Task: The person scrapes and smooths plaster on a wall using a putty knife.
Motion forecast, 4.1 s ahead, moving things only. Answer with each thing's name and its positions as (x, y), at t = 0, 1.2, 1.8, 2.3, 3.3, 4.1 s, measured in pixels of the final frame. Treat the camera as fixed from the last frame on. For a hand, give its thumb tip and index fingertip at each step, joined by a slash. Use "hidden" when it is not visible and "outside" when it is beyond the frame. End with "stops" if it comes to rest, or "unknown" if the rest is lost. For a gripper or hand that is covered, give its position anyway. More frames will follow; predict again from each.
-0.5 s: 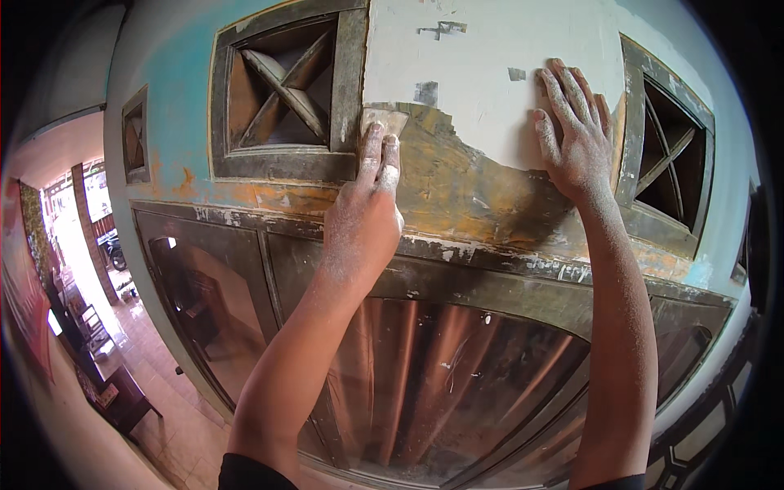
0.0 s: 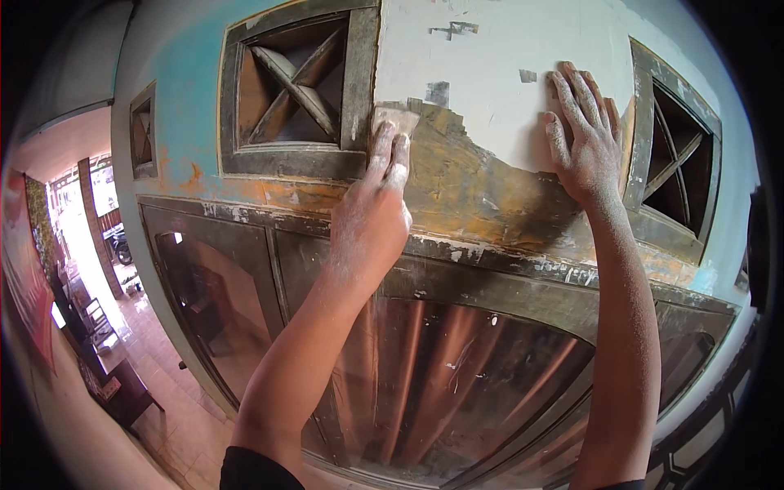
metal putty knife: (394, 121) (386, 110) (384, 109) (382, 109) (383, 105) (390, 109)
left hand: (386, 195)/(398, 134) (374, 176)/(389, 123) (369, 175)/(384, 125) (364, 175)/(382, 127) (367, 166)/(384, 119) (375, 173)/(393, 126)

